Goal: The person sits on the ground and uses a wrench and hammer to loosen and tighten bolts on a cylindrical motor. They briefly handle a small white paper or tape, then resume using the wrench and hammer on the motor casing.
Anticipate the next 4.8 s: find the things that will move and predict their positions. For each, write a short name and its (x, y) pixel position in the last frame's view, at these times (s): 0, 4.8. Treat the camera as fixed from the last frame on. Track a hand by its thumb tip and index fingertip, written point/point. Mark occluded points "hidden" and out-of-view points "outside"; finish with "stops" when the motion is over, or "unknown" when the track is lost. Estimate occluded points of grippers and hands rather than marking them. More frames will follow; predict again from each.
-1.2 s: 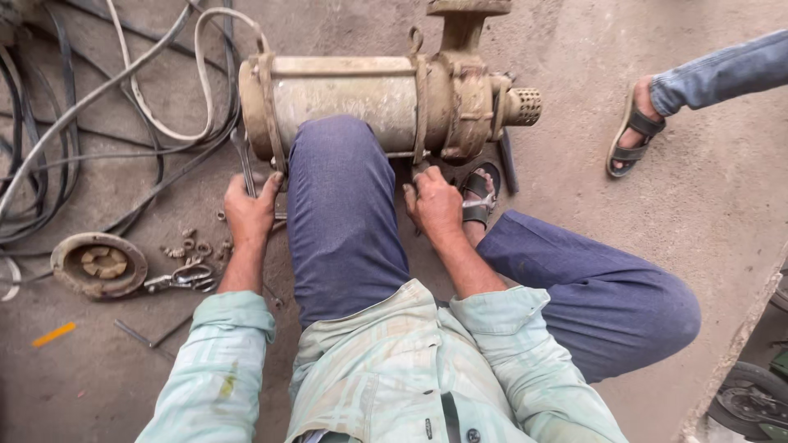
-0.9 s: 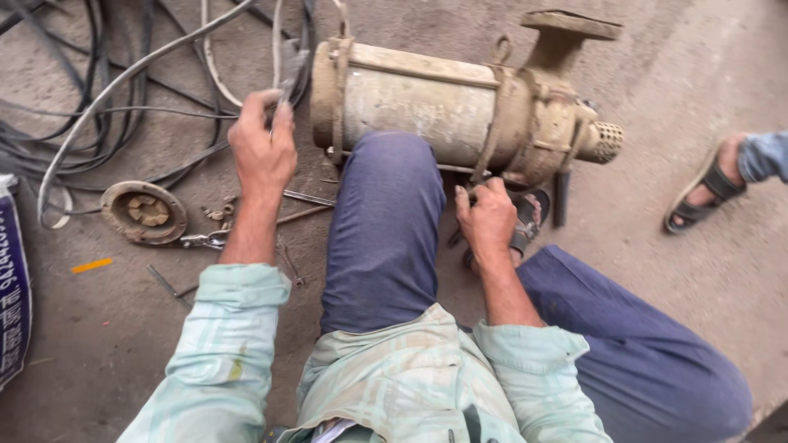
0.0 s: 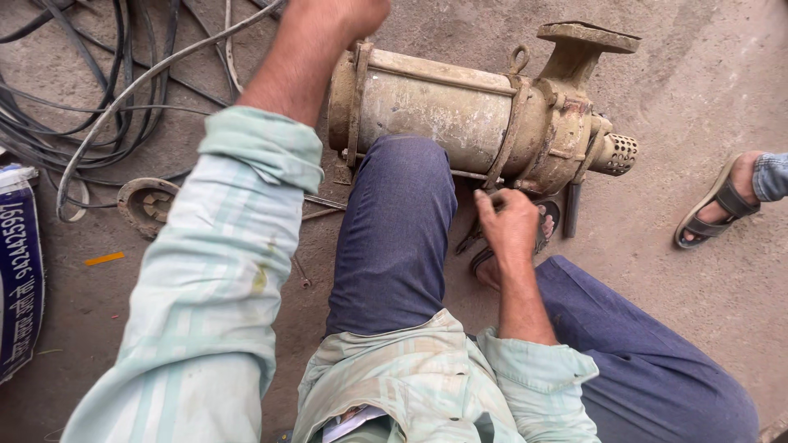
dark metal wrench: (495, 201) (573, 85)
left hand: outside/(364, 6) (353, 42)/(356, 53)
right hand: (482, 190)/(492, 199) (642, 49)/(610, 50)

